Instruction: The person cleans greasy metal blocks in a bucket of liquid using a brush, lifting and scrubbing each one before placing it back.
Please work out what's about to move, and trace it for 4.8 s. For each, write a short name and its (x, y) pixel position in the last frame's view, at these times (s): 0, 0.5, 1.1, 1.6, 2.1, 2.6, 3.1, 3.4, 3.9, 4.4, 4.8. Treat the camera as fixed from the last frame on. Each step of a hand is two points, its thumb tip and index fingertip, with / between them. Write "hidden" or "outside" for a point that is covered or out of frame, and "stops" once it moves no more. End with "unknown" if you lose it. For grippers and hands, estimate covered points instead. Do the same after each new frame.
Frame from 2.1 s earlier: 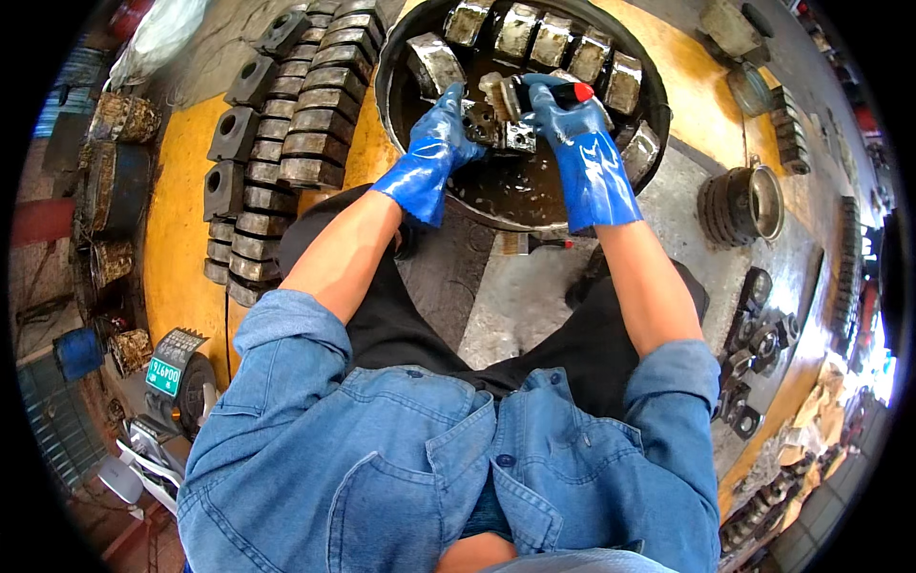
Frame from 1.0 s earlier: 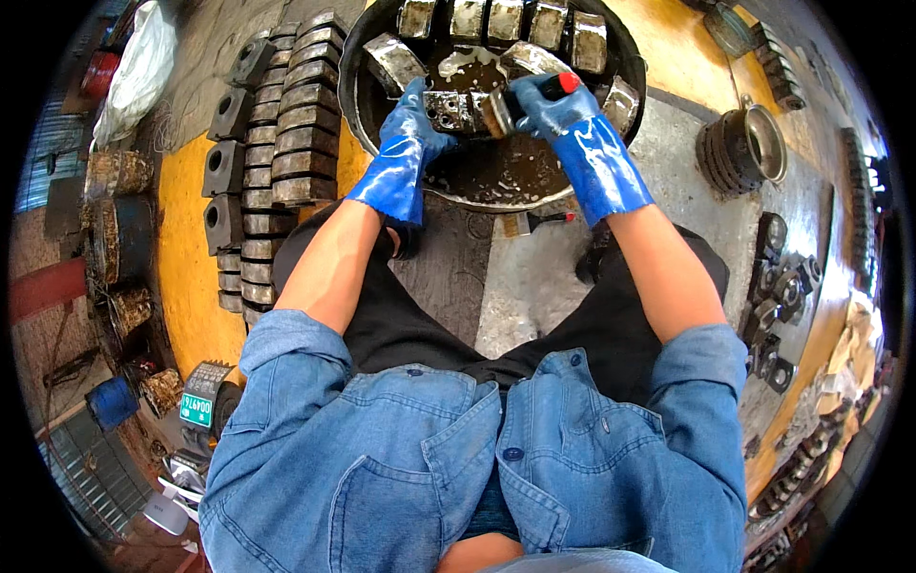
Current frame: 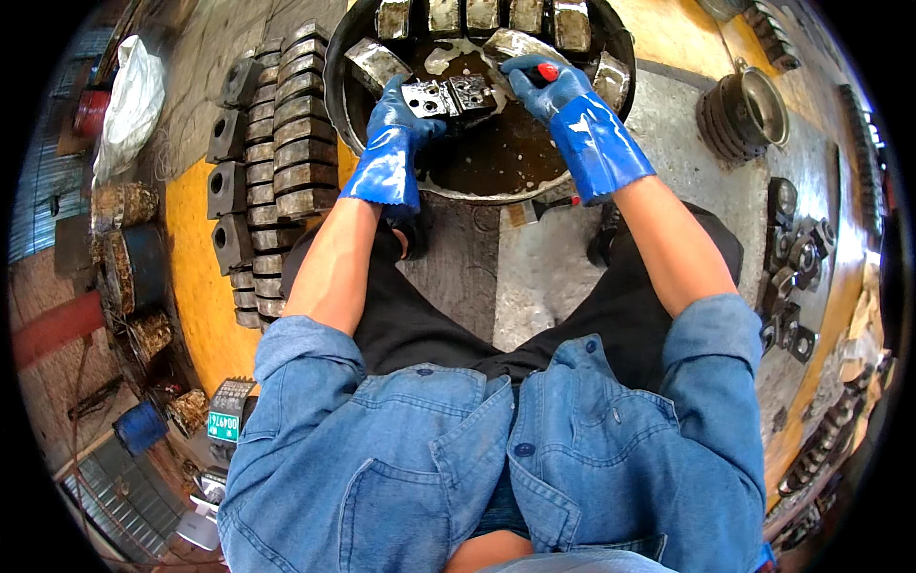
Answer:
paintbrush with red-tipped black handle: (527, 79) (505, 103) (514, 101) (516, 90) (494, 111) (503, 80) (509, 84) (510, 98) (480, 90) (456, 150) (494, 100)
greasy metal bearing block: (448, 100) (447, 96) (449, 96) (445, 100) (426, 113) (427, 104) (432, 105) (429, 94) (425, 89) (434, 91) (424, 90)
left hand: (447, 122)/(405, 79) (442, 120)/(402, 80) (443, 121)/(406, 77) (426, 128)/(398, 83) (393, 139)/(367, 93) (404, 137)/(377, 92) (417, 140)/(385, 98) (420, 121)/(378, 117) (422, 102)/(381, 120) (441, 100)/(410, 99) (419, 104)/(378, 118)
right hand: (511, 74)/(502, 72) (504, 103)/(494, 91) (506, 90)/(500, 77) (519, 74)/(515, 83) (499, 95)/(487, 101) (514, 61)/(501, 66) (498, 76)/(505, 85) (520, 78)/(516, 96) (484, 82)/(474, 95) (455, 152)/(452, 146) (490, 90)/(488, 96)

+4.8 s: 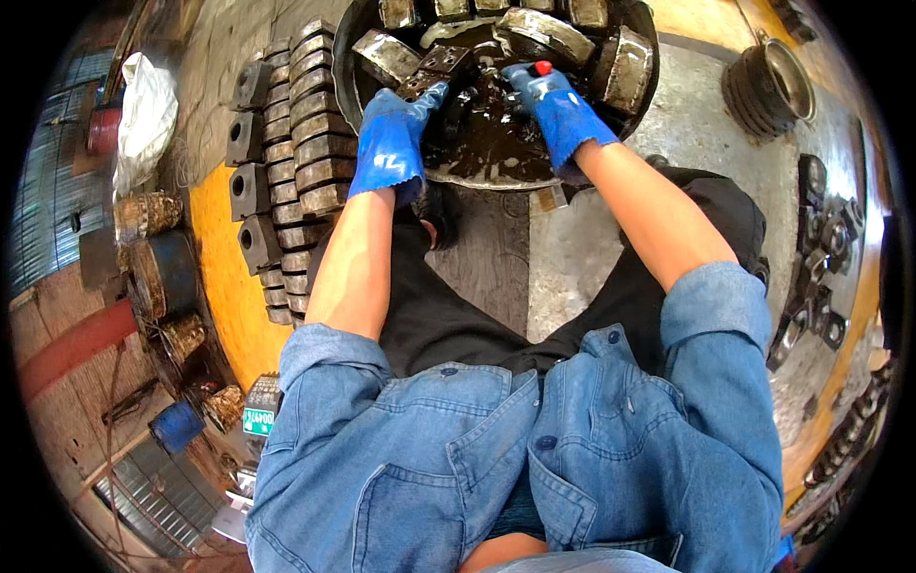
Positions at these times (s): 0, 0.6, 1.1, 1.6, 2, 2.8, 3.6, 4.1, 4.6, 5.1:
paintbrush with red-tipped black handle: (512, 82) (482, 106) (502, 50) (488, 30) (494, 78) (475, 116) (491, 91) (507, 54) (518, 76) (546, 61)
greasy metal bearing block: (438, 77) (448, 78) (478, 92) (477, 89) (468, 91) (471, 85) (463, 90) (469, 90) (467, 90) (477, 89)
left hand: (434, 92)/(393, 110) (442, 92)/(399, 99) (469, 118)/(430, 87) (464, 120)/(426, 85) (466, 116)/(428, 81) (460, 117)/(424, 78) (461, 117)/(424, 70) (458, 119)/(422, 71) (457, 117)/(420, 70) (450, 115)/(429, 75)
right hand: (508, 72)/(506, 78) (476, 110)/(472, 109) (499, 28)/(509, 44) (497, 25)/(497, 23) (494, 60)/(503, 72) (501, 132)/(476, 122) (500, 96)/(485, 84) (503, 34)/(499, 37) (515, 57)/(516, 55) (535, 46)/(542, 41)

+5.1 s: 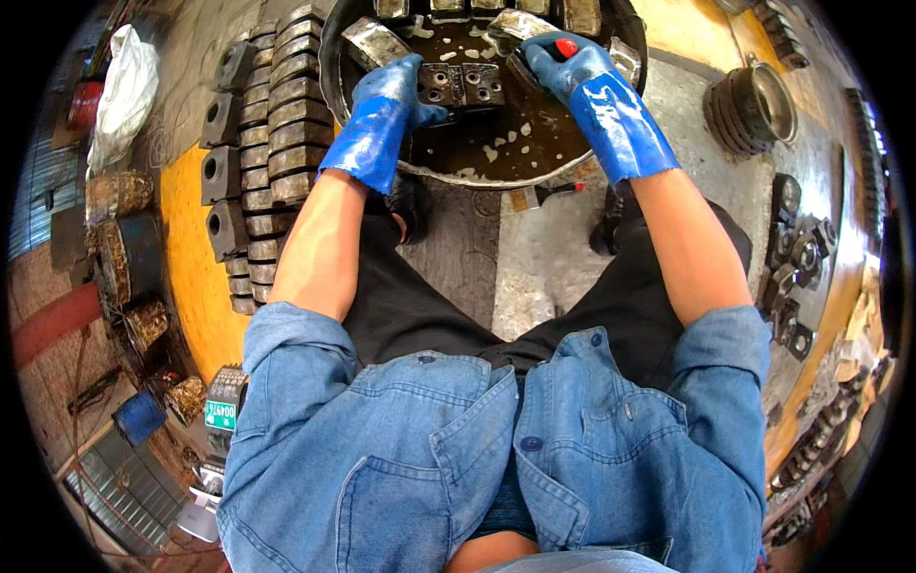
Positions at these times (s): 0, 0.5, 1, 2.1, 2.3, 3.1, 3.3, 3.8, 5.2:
paintbrush with red-tipped black handle: (534, 63) (554, 42) (582, 32) (547, 41) (546, 48) (552, 61) (547, 64) (528, 73) (530, 110)
greasy metal bearing block: (461, 86) (500, 88) (474, 97) (500, 110) (508, 110) (490, 68) (485, 85) (459, 76) (434, 68)
left hand: (431, 109)/(415, 68) (473, 102)/(471, 51) (525, 95)/(531, 93) (459, 114)/(435, 83) (471, 135)/(453, 77) (469, 49)/(470, 59) (475, 55)/(473, 62) (494, 91)/(438, 69) (440, 108)/(419, 76)
right hand: (525, 48)/(532, 44) (549, 31)/(553, 28) (585, 16)/(588, 29) (541, 30)/(557, 49) (535, 39)/(538, 33) (539, 49)/(543, 46) (536, 52)/(545, 49) (520, 69)/(525, 63) (533, 116)/(530, 111)

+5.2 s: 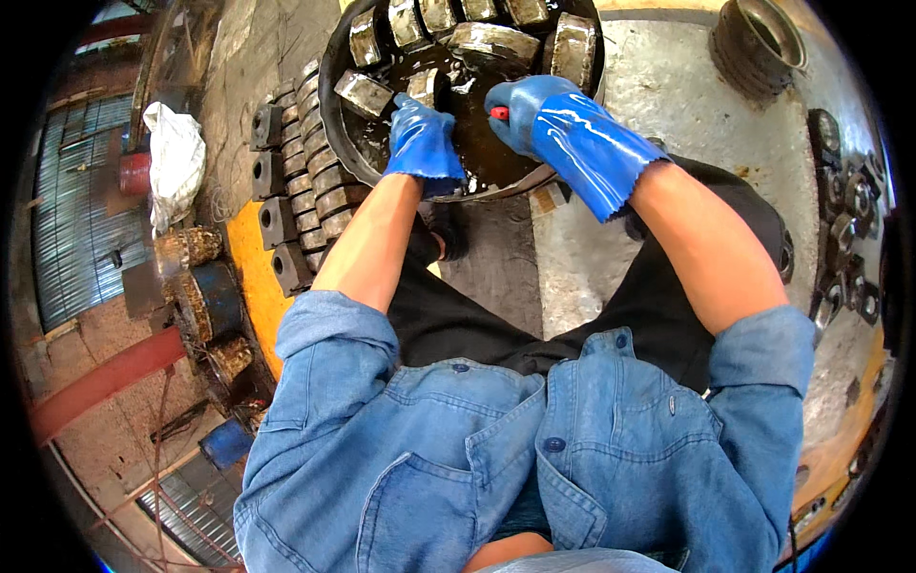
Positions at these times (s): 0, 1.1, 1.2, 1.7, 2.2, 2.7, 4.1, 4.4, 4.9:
paintbrush with red-tipped black handle: (499, 115) (460, 138) (461, 137) (451, 129) (465, 105) (444, 111) (429, 111) (455, 108) (445, 110)
greasy metal bearing block: (426, 95) (423, 128) stops
left hand: (442, 130)/(416, 106) (419, 117)/(430, 117) (416, 113)/(431, 116) (404, 103)/(429, 111) stops
right hand: (502, 119)/(501, 115) (486, 167)/(462, 159) (486, 165)/(462, 158) (463, 143)/(440, 134) (455, 105)/(457, 105) (436, 113)/(431, 105) (430, 124)/(434, 116) (449, 94)/(445, 103) (434, 117)/(428, 116)

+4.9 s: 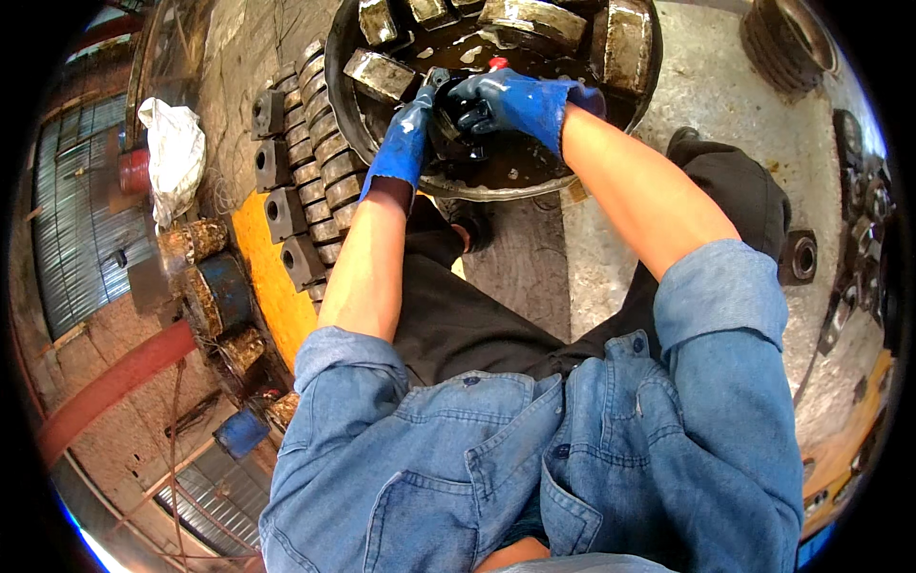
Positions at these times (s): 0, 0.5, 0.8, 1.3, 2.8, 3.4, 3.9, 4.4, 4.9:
paintbrush with red-tipped black handle: (465, 97) (465, 124) (466, 96) (475, 116) (546, 151) (528, 181) (517, 198) stops
greasy metal bearing block: (445, 119) (443, 115) (448, 117) (441, 107) (490, 84) (510, 99) (479, 76) outside outside
left hand: (424, 93)/(445, 97) (424, 94)/(445, 100) (437, 91)/(449, 92) (452, 96)/(450, 101) (522, 102)/(476, 74) (476, 73)/(488, 86) (399, 22)/(449, 26) outside outside
right hand: (454, 105)/(446, 104) (489, 135)/(466, 129) (463, 118)/(466, 112) (487, 132)/(476, 121) (570, 163)/(554, 150) (546, 185)/(544, 181) (540, 191)/(541, 188) (535, 196)/(536, 192) (536, 200)/(533, 193)

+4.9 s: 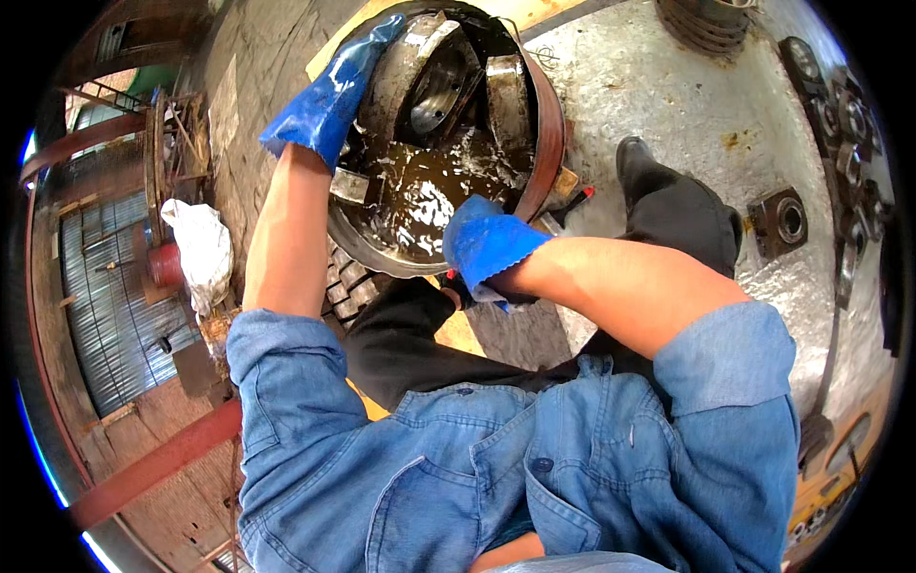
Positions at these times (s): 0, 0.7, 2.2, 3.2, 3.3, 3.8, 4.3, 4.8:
paintbrush with red-tipped black handle: (452, 269) (450, 252) (448, 225) (447, 74) (438, 79) (465, 77) (473, 77) (426, 139)
greasy metal bearing block: (425, 83) (402, 87) (407, 98) (376, 118) (366, 124) (373, 127) (381, 124) (386, 99)
left hand: (362, 52)/(348, 68) (351, 44)/(331, 56) (365, 63)/(371, 55) (382, 65)/(396, 48) (374, 68)/(393, 51) (361, 75)/(360, 56) (383, 127)/(375, 55) (379, 134)/(383, 60)
right hand: (471, 264)/(472, 258) (469, 243)/(471, 239) (475, 230)/(468, 226) (416, 97)/(418, 73) (408, 98)/(411, 81) (436, 73)/(437, 69) (432, 68)/(424, 69) (432, 132)/(392, 120)

